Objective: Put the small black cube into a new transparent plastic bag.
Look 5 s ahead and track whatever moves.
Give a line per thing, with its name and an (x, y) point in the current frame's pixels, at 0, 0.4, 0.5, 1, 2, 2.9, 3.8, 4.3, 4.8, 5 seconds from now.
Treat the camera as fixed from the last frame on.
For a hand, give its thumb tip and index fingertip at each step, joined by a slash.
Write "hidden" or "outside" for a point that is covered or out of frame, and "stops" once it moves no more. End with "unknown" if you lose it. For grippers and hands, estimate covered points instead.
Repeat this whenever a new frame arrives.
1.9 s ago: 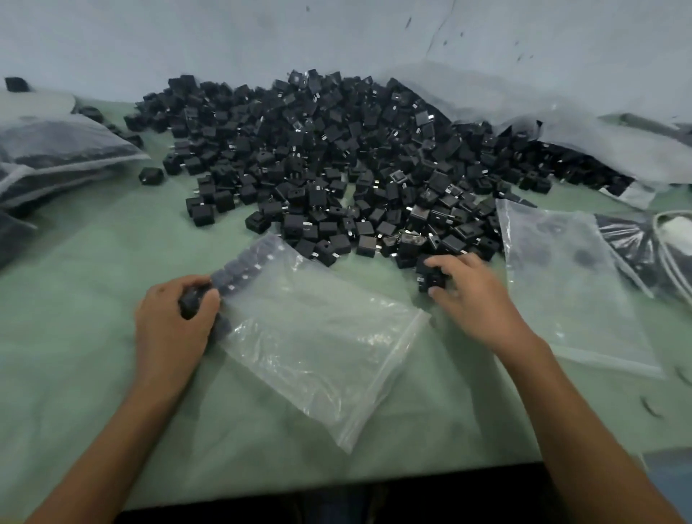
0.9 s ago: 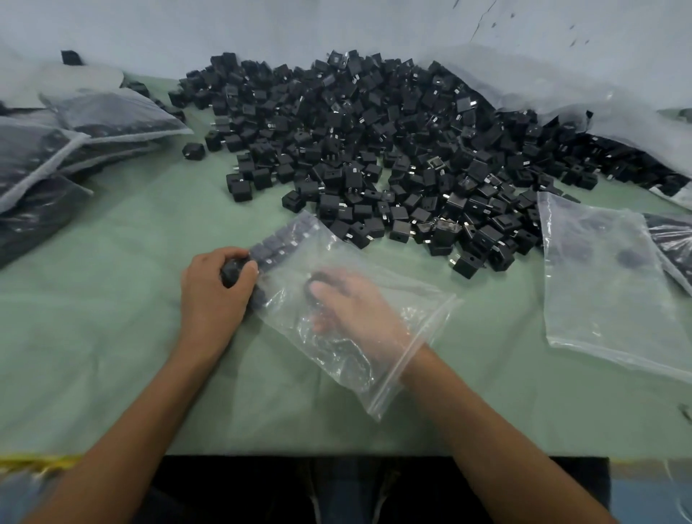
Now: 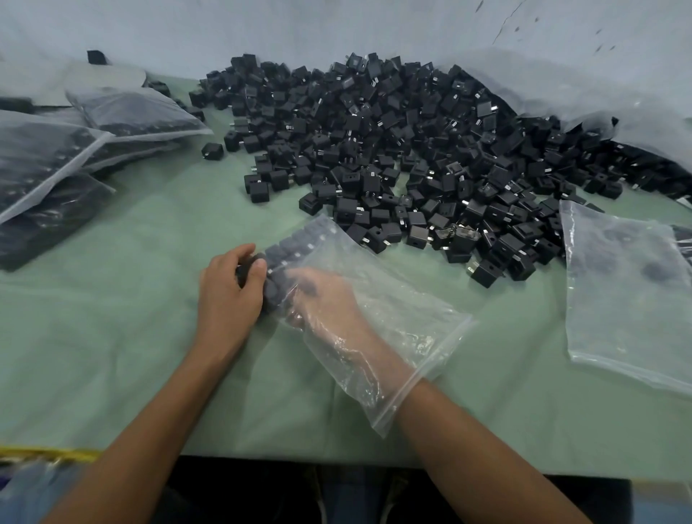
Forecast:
small black cube: (486, 274) (486, 274) (486, 274) (486, 274) (475, 375) (302, 278) (308, 281) stops
left hand: (258, 263)/(256, 251) (279, 267)/(262, 245) (279, 267)/(262, 246) (278, 267)/(261, 245) (278, 267)/(263, 246) (280, 267)/(263, 246) (264, 262)/(268, 250) (271, 256)/(274, 248) (289, 261)/(281, 247) (292, 262)/(271, 242)
right hand: (283, 299)/(274, 285) (292, 291)/(284, 276) (293, 290)/(288, 276) (455, 355)/(435, 360) (482, 359)/(466, 354) (308, 282)/(294, 258) (297, 277)/(293, 264) (295, 287)/(298, 263) (300, 287)/(294, 267) (299, 284)/(304, 277)

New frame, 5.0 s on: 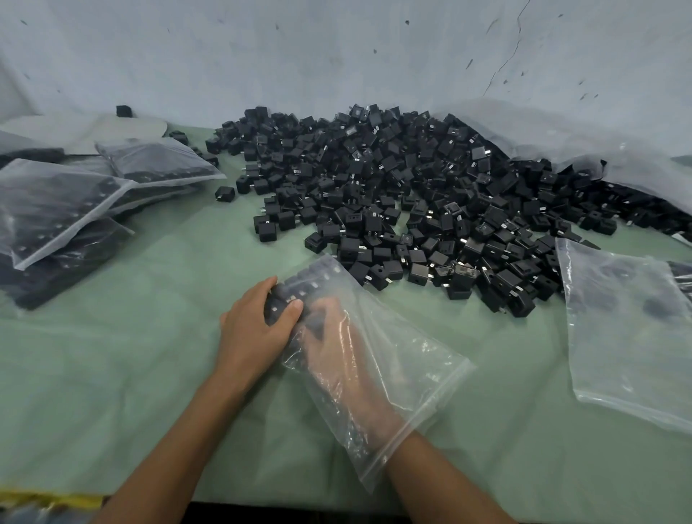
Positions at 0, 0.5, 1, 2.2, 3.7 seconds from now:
small black cube: hidden hidden (523, 289) (393, 384) (329, 309)
right hand: (304, 321)/(309, 315) (337, 373)/(326, 345) (511, 299)/(509, 288) (397, 392)/(382, 377) (318, 308)/(313, 294)

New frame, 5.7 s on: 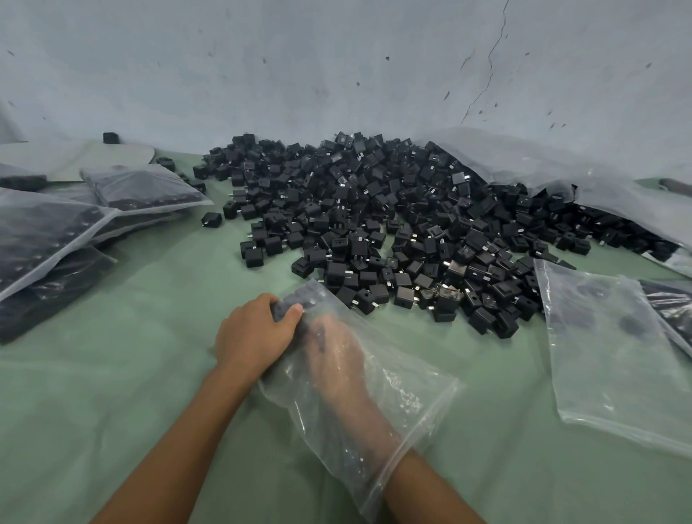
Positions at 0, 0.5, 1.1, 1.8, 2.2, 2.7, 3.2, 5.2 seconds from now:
transparent zip bag: (351, 391) (350, 389) (349, 390) (353, 393) (338, 375) (353, 389) stops
small black cube: (444, 310) (444, 310) (447, 309) (473, 442) (354, 392) (364, 378) (330, 342) (324, 337)
right hand: (316, 329)/(314, 333) (330, 374)/(320, 361) (454, 305)/(448, 281) (468, 421)/(445, 407) (361, 395)/(338, 389) (341, 400)/(337, 373) (309, 345)/(308, 337) (357, 349)/(366, 334)

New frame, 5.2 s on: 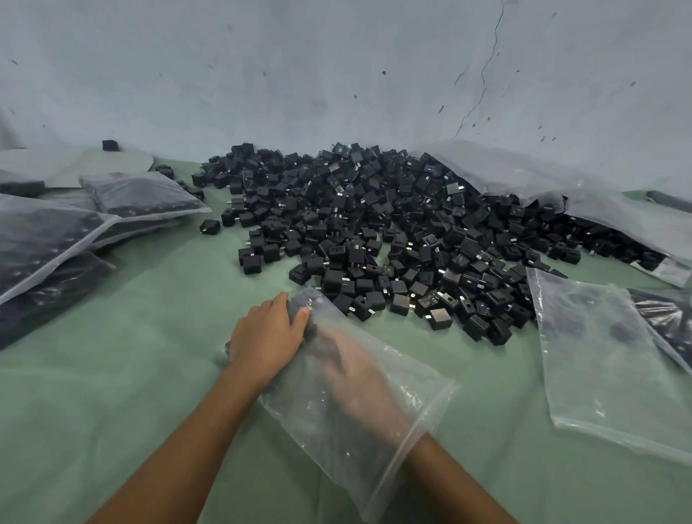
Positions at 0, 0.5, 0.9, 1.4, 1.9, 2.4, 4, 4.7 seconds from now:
small black cube: (439, 319) (439, 319) (439, 316) (475, 356) (383, 415) (331, 324) (326, 332) hidden
left hand: (302, 306)/(286, 318) (304, 304)/(284, 303) (305, 304)/(282, 294) (303, 304)/(281, 294) (303, 305)/(283, 300) (303, 305)/(286, 309) (302, 304)/(313, 303) (297, 309)/(311, 310)
right hand: (354, 356)/(362, 341) (470, 390)/(456, 388) (440, 325)/(432, 302) (461, 356)/(462, 346) (388, 411)/(375, 410) (322, 334)/(314, 323) (331, 335)/(326, 332) (478, 382)/(464, 380)

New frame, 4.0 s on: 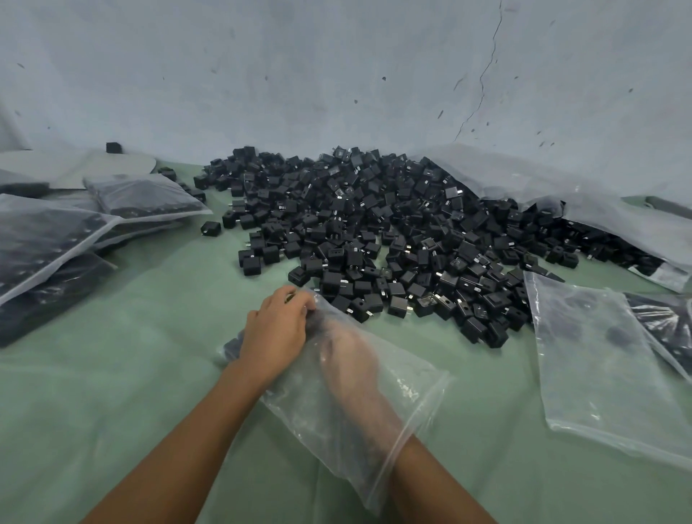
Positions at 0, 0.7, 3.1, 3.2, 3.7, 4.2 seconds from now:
small black cube: (474, 328) (474, 328) (339, 335) (343, 336) (344, 344) (341, 342)
left hand: (300, 305)/(312, 304) (296, 311)/(310, 311) (296, 315)/(310, 312) (296, 315)/(311, 311) (302, 320)/(317, 321) (302, 319)/(316, 319)
right hand: (329, 336)/(324, 333) (473, 384)/(459, 382) (310, 342)/(317, 330) (307, 337)/(314, 323) (332, 342)/(319, 330) (319, 346)/(317, 345)

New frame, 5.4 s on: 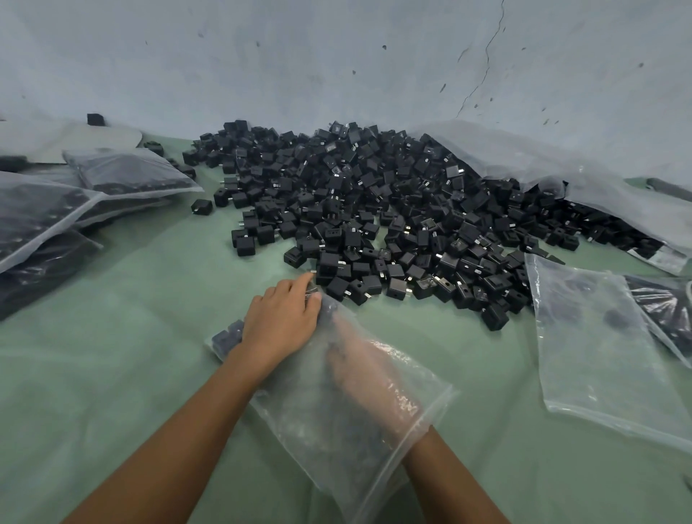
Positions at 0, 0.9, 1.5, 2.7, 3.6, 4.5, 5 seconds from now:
transparent zip bag: (337, 394) (332, 388) (332, 376) (327, 369) (328, 364) (336, 373) (331, 374)
small black cube: hidden (465, 297) (459, 301) (339, 388) (295, 350) (282, 380) hidden
left hand: (313, 290)/(309, 272) (334, 301)/(307, 272) (307, 274)/(287, 255) (217, 299)/(219, 314) (223, 301)/(224, 311) (222, 303)/(223, 312) (252, 349)/(232, 308)
right hand: (335, 344)/(335, 313) (337, 389)/(331, 361) (452, 313)/(439, 300) (345, 387)/(330, 376) (285, 349)/(267, 349) (264, 378)/(266, 367) unknown

